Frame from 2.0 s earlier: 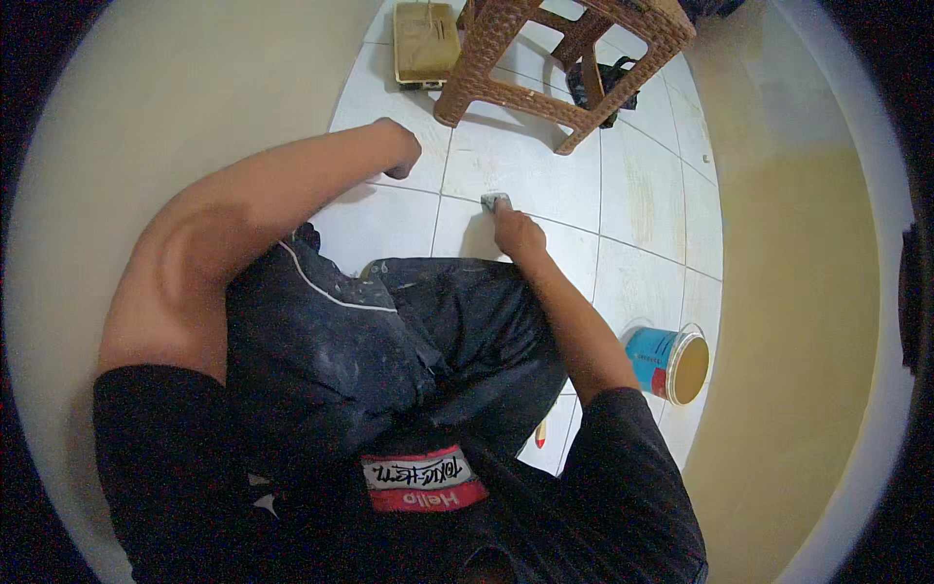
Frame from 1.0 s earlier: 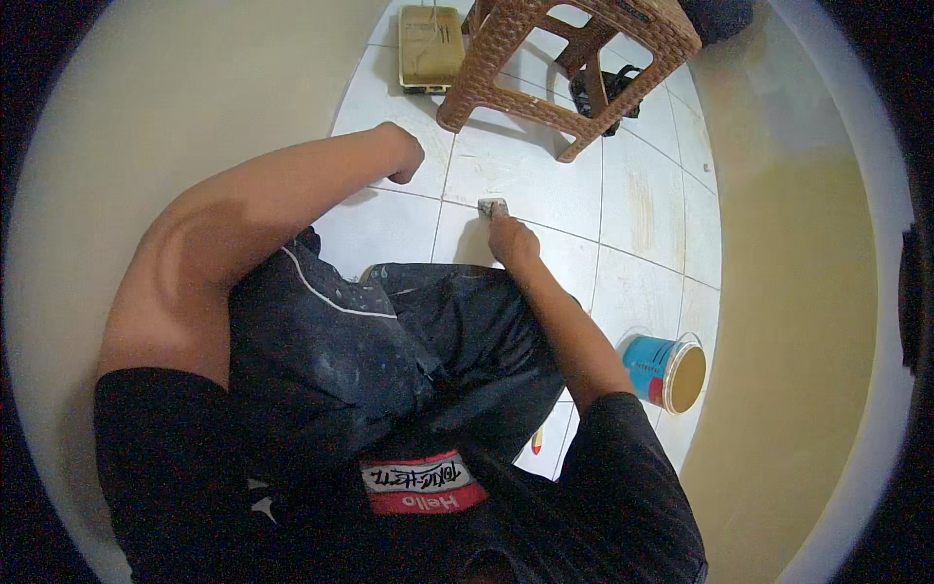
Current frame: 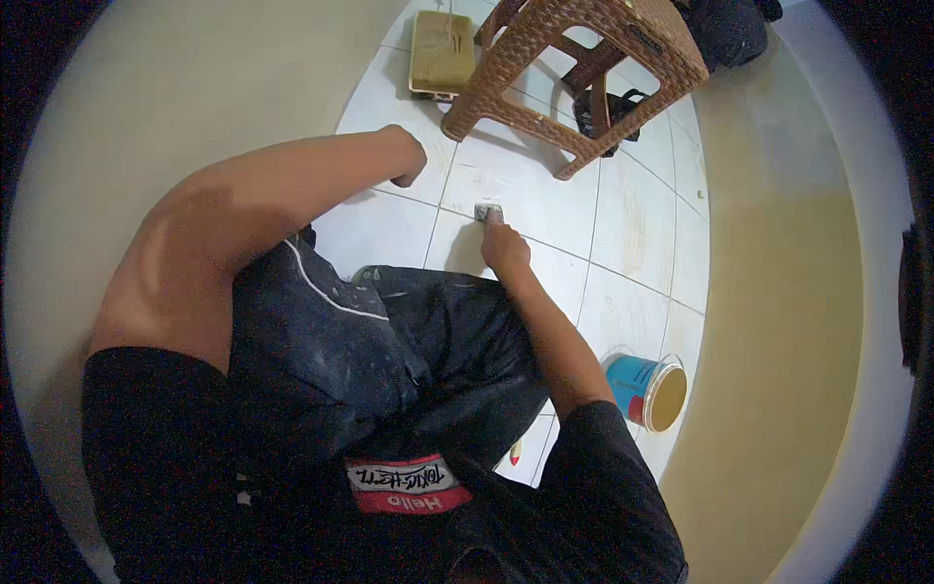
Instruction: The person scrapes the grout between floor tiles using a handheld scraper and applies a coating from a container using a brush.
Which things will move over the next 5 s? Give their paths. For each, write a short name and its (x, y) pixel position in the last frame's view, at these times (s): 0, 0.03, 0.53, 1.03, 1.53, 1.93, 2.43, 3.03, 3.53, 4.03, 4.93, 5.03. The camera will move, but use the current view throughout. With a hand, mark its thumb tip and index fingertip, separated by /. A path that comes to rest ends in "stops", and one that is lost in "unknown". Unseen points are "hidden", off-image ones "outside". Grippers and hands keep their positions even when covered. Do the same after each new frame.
metal paint scraper: (492, 219) (491, 220) (495, 212) (492, 214) (498, 209) (497, 210) (511, 217) (508, 201) (504, 201) (512, 203) (507, 190) (520, 193)
left hand: (390, 177)/(389, 172) (390, 178)/(388, 172) (393, 174)/(391, 170) (395, 174)/(391, 168) (397, 176)/(394, 169) (398, 170)/(400, 165) (402, 169)/(399, 161) (353, 183)/(348, 176) (355, 183)/(353, 181) stops
right hand: (492, 230)/(496, 218) (492, 230)/(496, 219) (494, 225)/(499, 213) (493, 226)/(497, 211) (497, 224)/(501, 213) (497, 222)/(499, 215) (519, 235)/(524, 209) (517, 208)/(524, 210) (513, 211)/(525, 211) (516, 210)/(516, 199) (517, 197)/(528, 197) (522, 200)/(532, 196)

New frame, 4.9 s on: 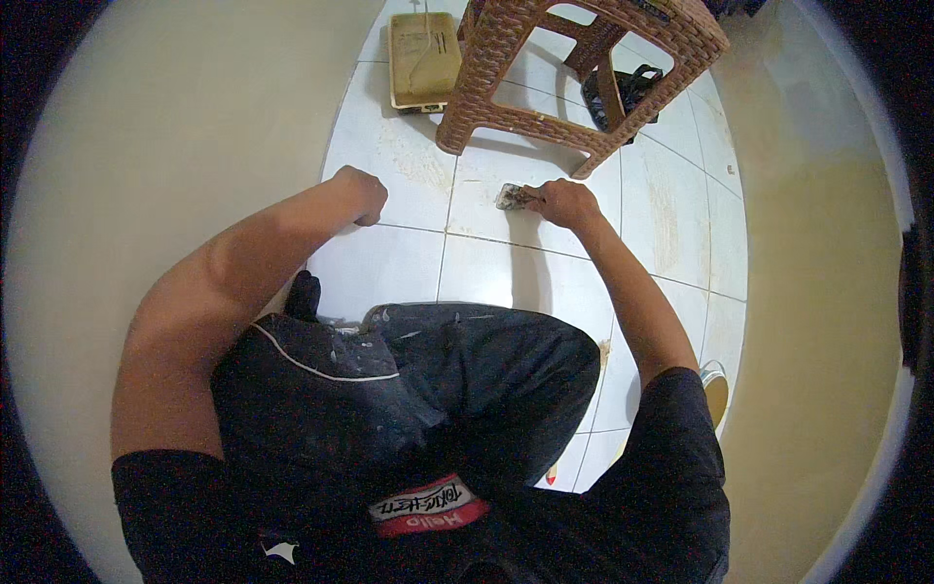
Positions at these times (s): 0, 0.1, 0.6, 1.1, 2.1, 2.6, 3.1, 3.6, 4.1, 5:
metal paint scraper: (524, 199) (539, 199) (529, 195) (537, 196) (467, 215) (362, 166) hidden hidden hidden hidden
paintbrush with red-tipped handle: (553, 472) (553, 472) (553, 472) (553, 472) (553, 472) (551, 413) (569, 410) (588, 407) (609, 402) (614, 376)
left hand: (363, 214)/(365, 208) (365, 214)/(368, 208) (363, 212)/(365, 206) (368, 218)/(360, 209) (479, 229)/(452, 246) (366, 168)/(323, 160) (381, 117)/(336, 110) (424, 116)/(381, 94) (472, 111)/(434, 77) (496, 141)/(469, 114)
right hand: (534, 205)/(548, 202) (541, 206)/(552, 200) (536, 203)/(547, 197) (542, 204)/(548, 193) (509, 299)/(528, 252) (533, 422)/(565, 408) (559, 386)/(574, 375) (641, 372)/(645, 365) (617, 397)/(622, 389) (621, 369)/(642, 346)

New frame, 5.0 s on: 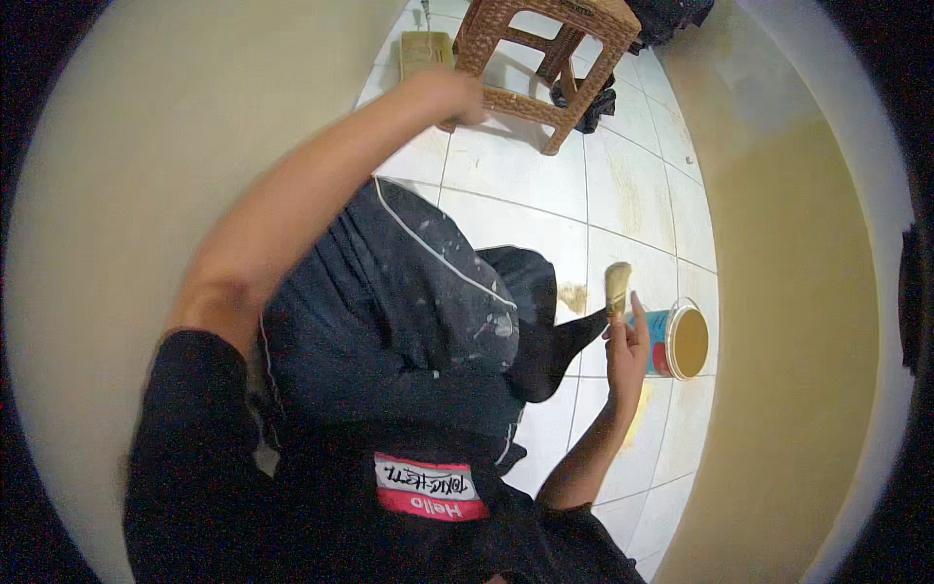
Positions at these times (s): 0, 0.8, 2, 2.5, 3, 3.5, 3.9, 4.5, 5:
metal paint scraper: hidden (399, 166) (416, 198) (413, 216) (398, 231) (396, 225) (400, 191) (421, 202) (431, 205)
paintbrush with red-tipped handle: (616, 302) (480, 174) (568, 242) (599, 306) (578, 299) (582, 384) (565, 396) (569, 413) (571, 427)
left hand: (485, 119)/(462, 104) (394, 177)/(378, 184) (400, 202)/(389, 211) (405, 223)/(391, 222) (397, 235)/(384, 232) (396, 230)/(385, 220) (386, 200)/(385, 198) (416, 213)/(414, 209) (430, 227)/(423, 192)
right hand: (621, 314)/(635, 295) (477, 191)/(481, 182) (559, 253)/(572, 245) (594, 312)/(600, 303) (574, 313)/(575, 294) (576, 385)/(595, 376) (561, 394)/(591, 390) (572, 318)/(602, 303) (571, 321)/(592, 308)

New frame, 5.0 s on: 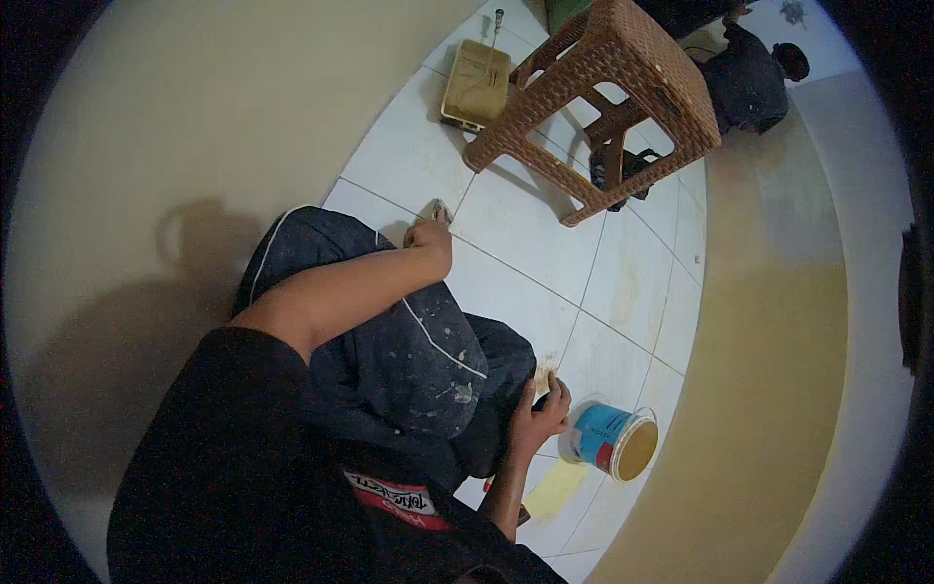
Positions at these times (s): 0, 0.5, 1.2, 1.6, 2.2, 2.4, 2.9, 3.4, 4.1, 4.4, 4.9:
metal paint scraper: (438, 218) (433, 202) (435, 196) (438, 198) (439, 192) (434, 192) (432, 187) (434, 178) (451, 227) (426, 229) (421, 211)
paintbrush with red-tipped handle: (489, 482) (489, 482) (489, 482) (489, 482) (489, 482) (489, 482) (489, 482) (489, 482) (489, 482) (489, 482) (523, 472)
left hand: (430, 239)/(434, 202) (425, 227)/(439, 196) (421, 222)/(438, 189) (421, 224)/(441, 189) (426, 219)/(439, 184) (423, 218)/(435, 183) (419, 219)/(436, 182) (421, 207)/(437, 172) (439, 233)/(436, 227) (410, 228)/(406, 220) (404, 218)/(404, 207)
right hand: (532, 381)/(554, 373) (532, 381)/(548, 374) (531, 382)/(543, 375) (532, 385)/(542, 379) (531, 385)/(542, 378) (529, 387)/(539, 379) (532, 387)/(541, 379) (530, 389)/(538, 380) (544, 395)/(554, 385) (525, 442)/(543, 443) (513, 480)/(532, 474)

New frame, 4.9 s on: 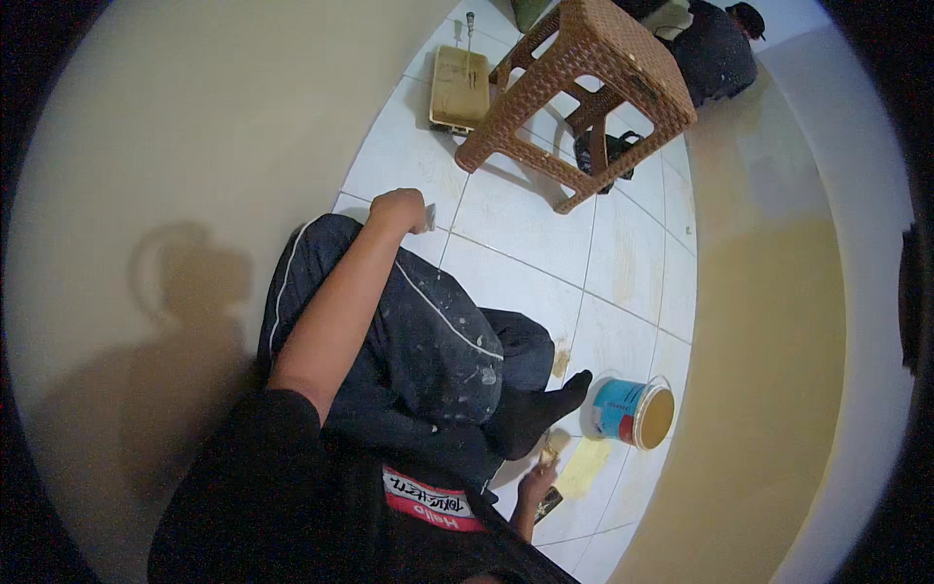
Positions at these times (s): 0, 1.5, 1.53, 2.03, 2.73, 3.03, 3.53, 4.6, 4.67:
metal paint scraper: (423, 218) hidden hidden hidden (416, 194) (411, 192) (403, 184) (432, 200) (436, 196)
paintbrush with red-tipped handle: (549, 456) (481, 238) (489, 245) (500, 234) (539, 266) (559, 326) (557, 288) (539, 423) (544, 417)
left hand: (408, 226)/(406, 215) (428, 183)/(425, 179) (428, 182)/(425, 178) (429, 187)/(430, 180) (425, 195)/(423, 178) (416, 191)/(416, 175) (405, 179)/(406, 166) (435, 202)/(422, 199) (433, 203)/(421, 202)
right hand: (540, 465)/(557, 457) (488, 245)/(491, 239) (495, 251)/(498, 244) (506, 244)/(511, 235) (540, 274)/(544, 264) (556, 338)/(557, 319) (553, 295)/(558, 289) (541, 423)/(562, 426) (547, 422)/(568, 423)

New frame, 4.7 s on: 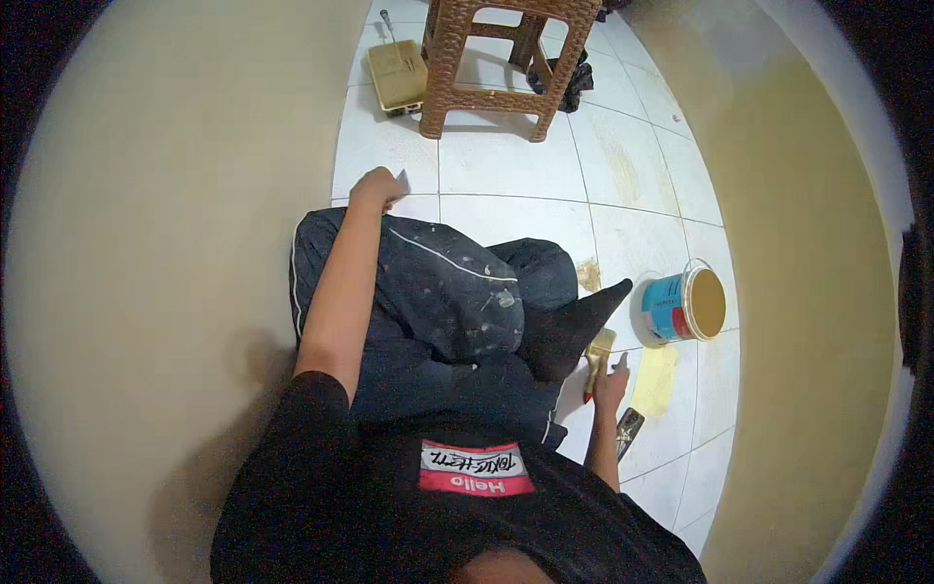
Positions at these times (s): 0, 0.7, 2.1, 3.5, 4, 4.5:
metal paint scraper: (397, 182) (501, 207) (476, 193) (474, 187) stops
left hand: (397, 190)/(386, 194) (497, 209)/(500, 208) (485, 241)/(463, 238) (472, 235)/(452, 236) (465, 231)/(444, 233) (466, 230)/(444, 233)
right hand: (604, 360)/(625, 354) (490, 211)/(483, 222) (479, 200)/(488, 207) (480, 193)/(487, 195) stops

